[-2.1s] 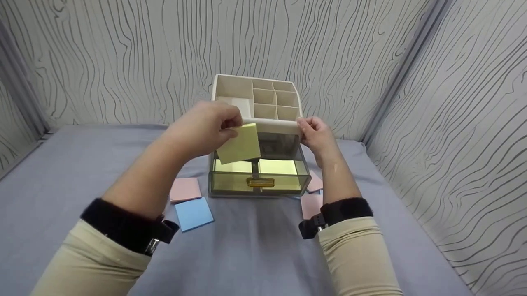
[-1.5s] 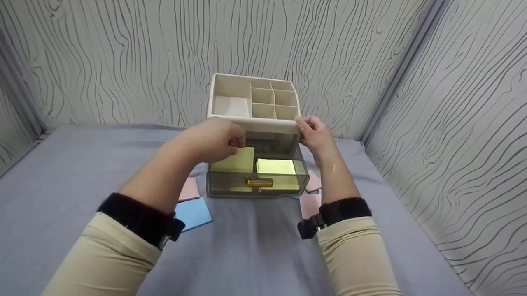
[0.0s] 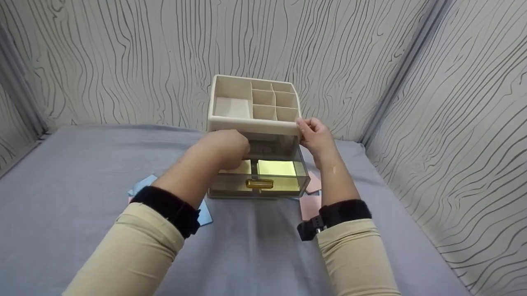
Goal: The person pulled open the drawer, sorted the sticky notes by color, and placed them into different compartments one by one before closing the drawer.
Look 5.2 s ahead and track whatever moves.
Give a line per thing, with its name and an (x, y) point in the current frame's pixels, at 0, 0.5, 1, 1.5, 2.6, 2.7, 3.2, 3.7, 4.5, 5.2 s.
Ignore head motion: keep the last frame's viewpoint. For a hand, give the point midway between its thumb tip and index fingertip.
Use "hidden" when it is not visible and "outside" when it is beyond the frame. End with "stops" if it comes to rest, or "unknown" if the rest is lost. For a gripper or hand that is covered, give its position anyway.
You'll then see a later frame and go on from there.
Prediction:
translucent drawer with gold handle: (259, 177) (259, 177) (264, 178) (265, 173) (261, 146) (261, 145) (259, 144) (255, 143) stops
translucent drawer with gold handle: hidden hidden hidden hidden (257, 167) (257, 167) (257, 167) (257, 167) (255, 167) (255, 177)
left hand: (243, 166) (268, 174) (267, 191) (267, 183) (261, 154) (261, 151) (260, 144) (264, 163) (255, 172) (257, 185)

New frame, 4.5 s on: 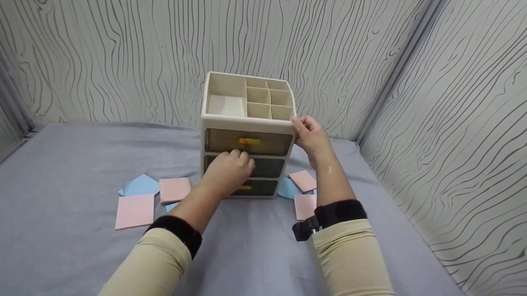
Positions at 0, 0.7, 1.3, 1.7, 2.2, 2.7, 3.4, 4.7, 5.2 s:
translucent drawer with gold handle: (249, 167) (249, 177) (249, 188) (249, 194) stops
blue sticky note pad: (171, 207) (171, 207) (171, 207) (171, 207) (171, 207) (171, 207) (171, 207) (185, 218) (177, 209)
left hand: (249, 171) (251, 185) (254, 203) (255, 210) (256, 215) (252, 214) (193, 199) (192, 214) (185, 203)

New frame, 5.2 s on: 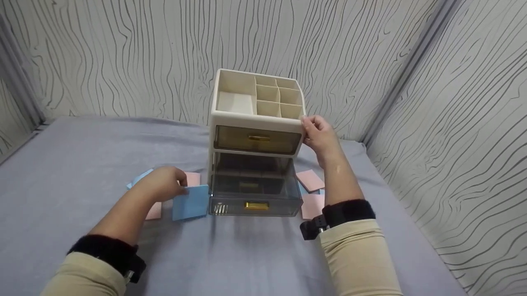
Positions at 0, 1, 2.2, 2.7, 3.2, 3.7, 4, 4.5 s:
blue sticky note pad: (191, 203) (204, 146) (236, 185) (237, 187) (240, 189) (240, 191) (241, 191) (233, 191)
left hand: (192, 199) (199, 146) (238, 181) (237, 184) (244, 185) (240, 189) (242, 191) (223, 172)

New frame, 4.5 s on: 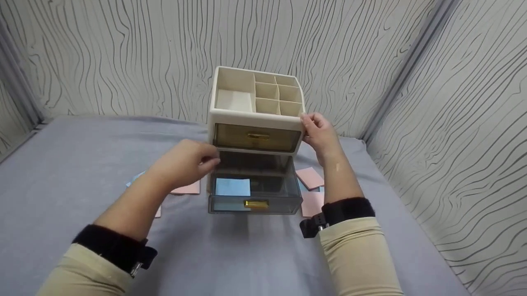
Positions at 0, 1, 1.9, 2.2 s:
blue sticky note pad: (135, 178) (156, 178) stops
left hand: (222, 170) (161, 187) (148, 182) (154, 178)

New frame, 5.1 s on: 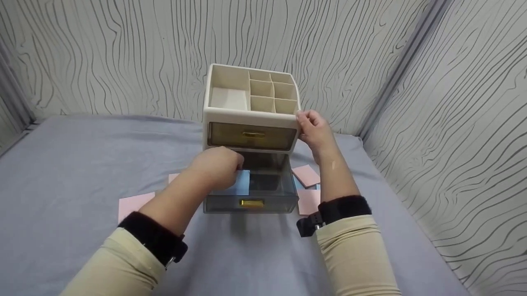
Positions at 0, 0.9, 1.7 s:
left hand: (243, 179) (239, 183) (246, 132)

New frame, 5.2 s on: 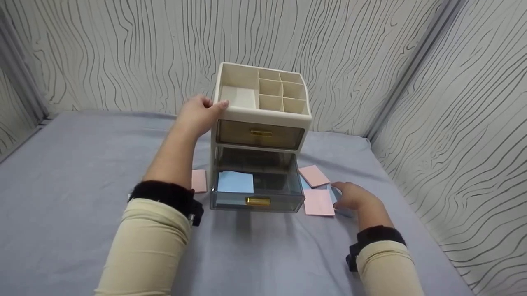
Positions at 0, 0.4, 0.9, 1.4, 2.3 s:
blue sticky note pad: (336, 196) (342, 202) (345, 203) (351, 183) hidden
right hand: (338, 203) (344, 203) (349, 197) (356, 177) unknown

